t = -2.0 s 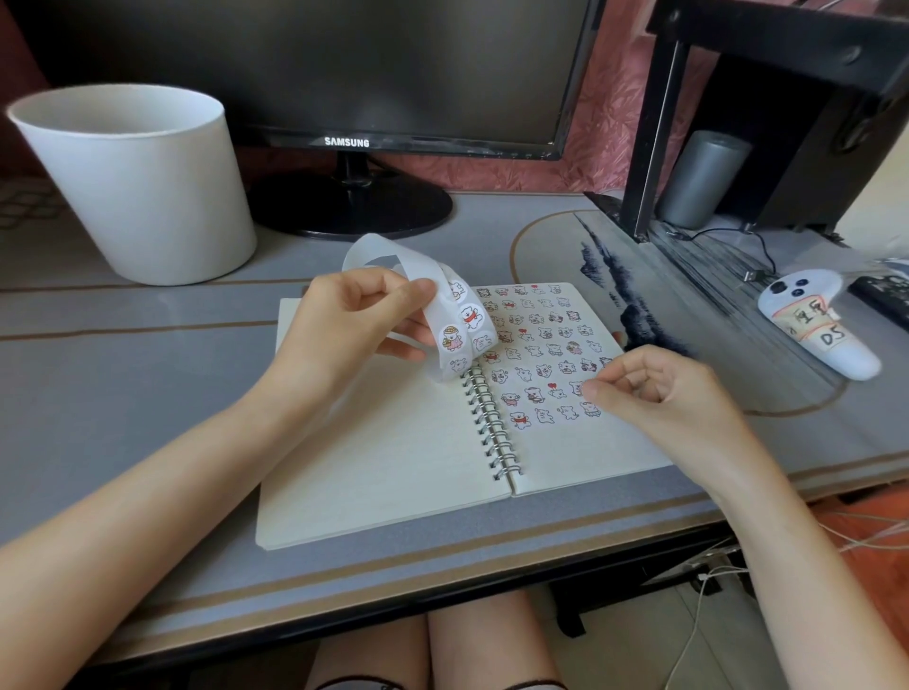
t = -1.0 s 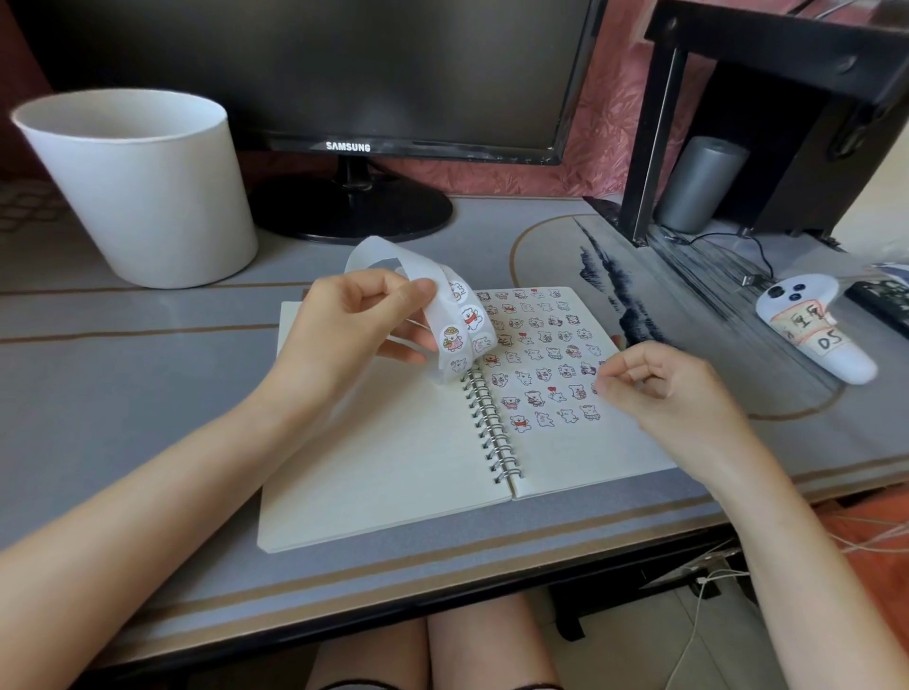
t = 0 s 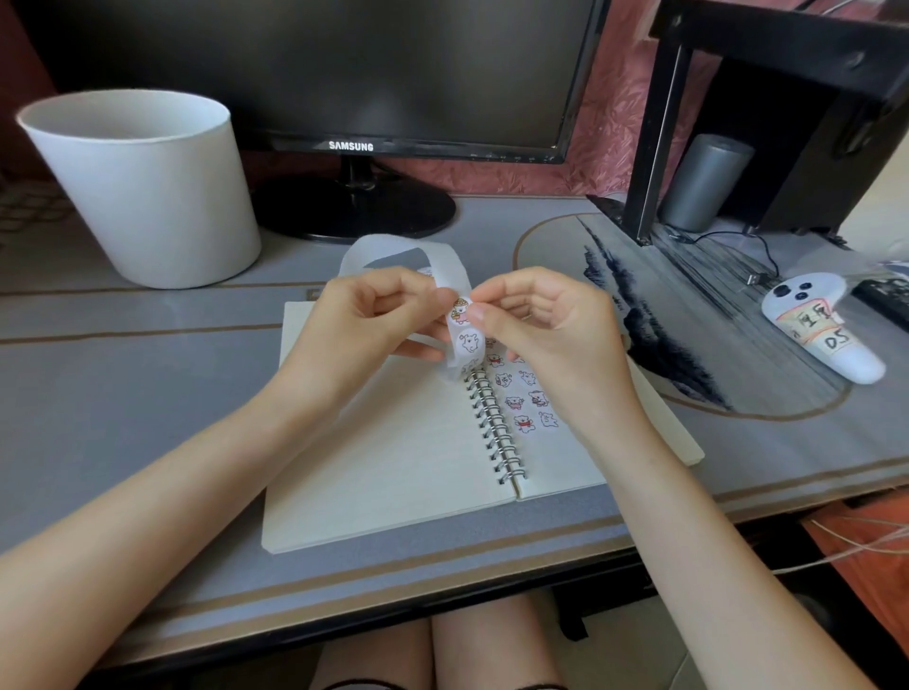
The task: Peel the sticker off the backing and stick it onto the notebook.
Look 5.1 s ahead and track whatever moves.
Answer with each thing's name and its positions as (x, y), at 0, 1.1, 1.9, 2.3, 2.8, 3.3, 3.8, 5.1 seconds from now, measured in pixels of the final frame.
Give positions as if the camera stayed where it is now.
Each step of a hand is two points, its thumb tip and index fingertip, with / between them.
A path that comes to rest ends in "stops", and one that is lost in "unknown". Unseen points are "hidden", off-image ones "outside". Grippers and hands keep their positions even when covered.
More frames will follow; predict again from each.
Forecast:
white sticker backing strip: (449, 279) (450, 295) (451, 298) (450, 298) (451, 298) (452, 298) (453, 298) (449, 292)
round brown and red cartoon sticker: (460, 313) (467, 327) (619, 407) stops
left hand: (448, 293)/(456, 310) (441, 302)/(449, 326) (439, 302)/(446, 326) (437, 301)/(445, 325) (436, 299)/(444, 325) (437, 298)/(443, 324) (439, 301)/(443, 325) (434, 288)/(447, 318)
right hand: (468, 311)/(473, 298) (474, 322)/(472, 322) (611, 391)/(616, 392) (609, 392)/(615, 392) (602, 399)/(614, 397) (602, 402)/(618, 395) (595, 387)/(614, 380) (496, 327)/(500, 309)

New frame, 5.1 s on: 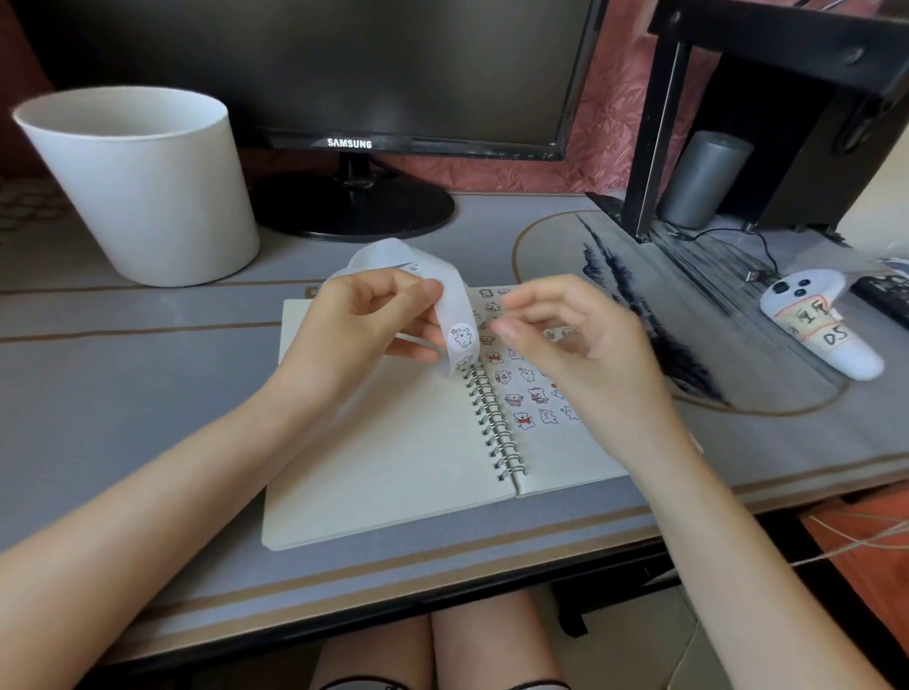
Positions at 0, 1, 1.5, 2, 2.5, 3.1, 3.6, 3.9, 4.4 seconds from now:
round white cartoon sticker: (462, 336) (473, 332) (471, 337) (526, 338) (641, 394) (638, 401) stops
left hand: (434, 285)/(448, 315) (457, 316)/(465, 328) (459, 315)/(462, 335) (452, 312)/(454, 336) stops
right hand: (496, 324)/(501, 306) (479, 330)/(476, 317) (477, 330)/(475, 327) (534, 337)/(535, 331) (639, 384)/(641, 386) (633, 388)/(636, 389) (630, 395)/(636, 390) (624, 398)/(637, 394) (642, 381)/(646, 378)

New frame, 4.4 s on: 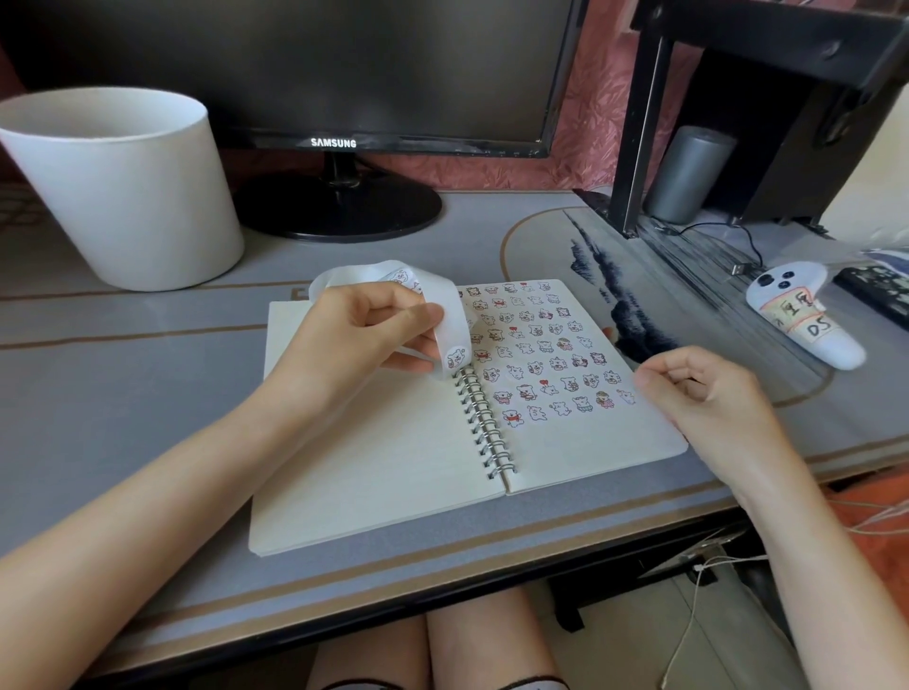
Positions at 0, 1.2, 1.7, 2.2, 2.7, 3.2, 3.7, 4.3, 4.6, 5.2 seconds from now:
round white cartoon sticker: (456, 357) (454, 347) (459, 332) (459, 330) (460, 340) (524, 434) (525, 439) stops
left hand: (435, 311)/(436, 335) (430, 301)/(438, 320) (431, 282)/(446, 315) (447, 316)/(453, 328) (442, 311)/(445, 334) stops
right hand: (630, 376)/(634, 372) (541, 320)/(548, 308) (462, 331)/(464, 312) (465, 326)/(464, 310) (470, 342)/(469, 340) (519, 424)/(524, 427) (517, 430)/(525, 433) stops

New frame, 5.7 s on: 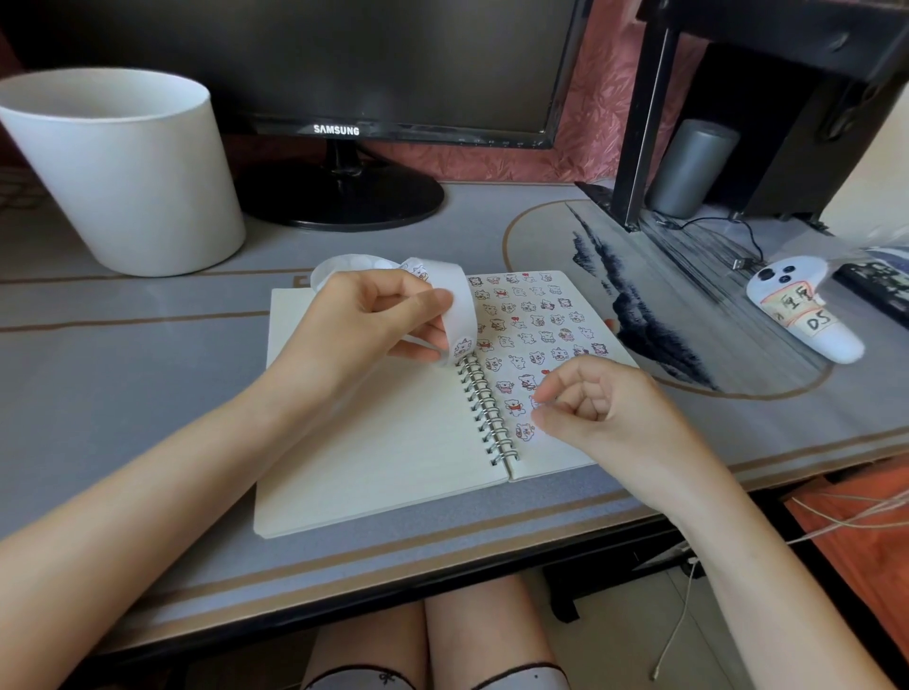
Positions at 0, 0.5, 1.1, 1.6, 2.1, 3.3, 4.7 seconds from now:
round white cartoon sticker: (463, 347) (463, 347) (464, 341) (467, 326) (467, 330) (560, 411) (551, 427)
left hand: (444, 297)/(448, 323) (443, 295)/(447, 322) (442, 289)/(446, 316) (437, 269)/(449, 305) (456, 311)/(460, 328) (448, 304)/(448, 330) (445, 301)/(447, 329)
right hand: (527, 409)/(533, 399) (521, 418)/(536, 402) (535, 351)/(532, 352) (468, 327)/(472, 306) (472, 326)/(473, 311) (548, 398)/(555, 398) (537, 420)/(551, 420)

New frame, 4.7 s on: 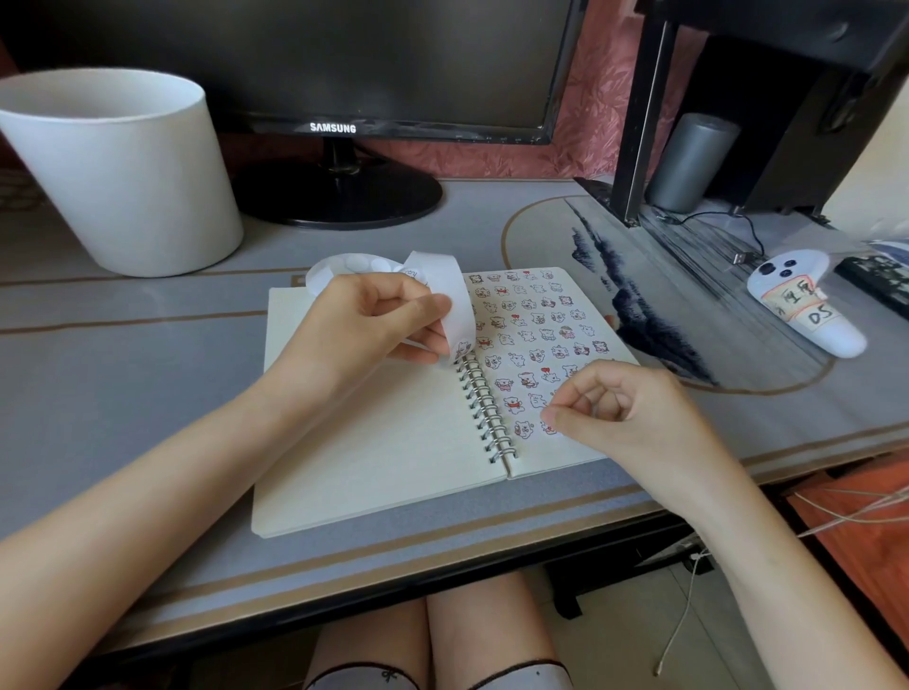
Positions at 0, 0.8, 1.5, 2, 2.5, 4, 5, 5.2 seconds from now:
round dark red cartoon sticker: (463, 350) (464, 349) (463, 349) (463, 334) (469, 320) (475, 327) (576, 415) (577, 416)
left hand: (442, 299)/(444, 327) (443, 299)/(443, 326) (445, 299)/(446, 326) (437, 284)/(441, 311) (453, 292)/(462, 315) (445, 299)/(450, 324) stops
right hand: (536, 417)/(550, 417) (540, 405)/(558, 395) (538, 429)/(558, 394) (510, 336)/(515, 321) (473, 317)/(478, 296) (482, 322)/(484, 321) (565, 407)/(575, 403) (566, 408)/(575, 406)

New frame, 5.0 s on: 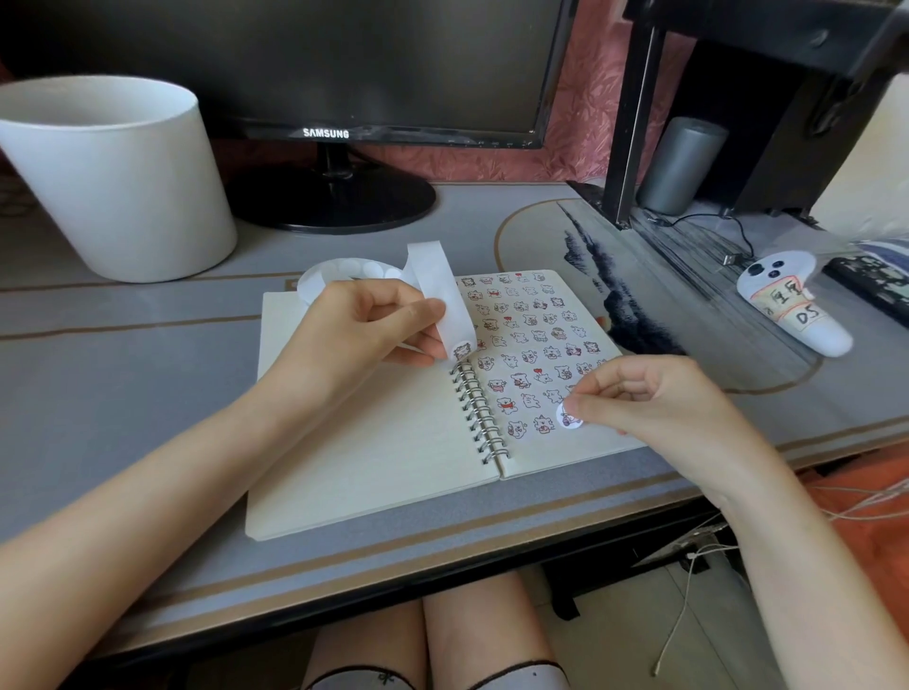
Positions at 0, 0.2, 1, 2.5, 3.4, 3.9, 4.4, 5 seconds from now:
white sticker backing strip: (438, 282) (437, 282) (438, 282) (437, 280) (457, 274) (443, 276) (451, 281) (448, 282)
round sticker with square cartoon: (462, 350) (462, 350) (462, 350) (462, 346) (467, 320) (466, 326) (461, 331) (574, 369)
left hand: (438, 306)/(443, 329) (438, 304)/(443, 329) (438, 304)/(442, 332) (438, 300)/(442, 326) (438, 282)/(453, 310) (450, 309)/(458, 325) (444, 313)/(452, 330) (440, 309)/(449, 331)
right hand: (557, 408)/(567, 404) (558, 409)/(566, 406) (551, 415)/(566, 413) (558, 420)/(573, 391) (472, 318)/(483, 304) (468, 319)/(469, 308) (466, 324)/(465, 319) (570, 358)/(570, 358)

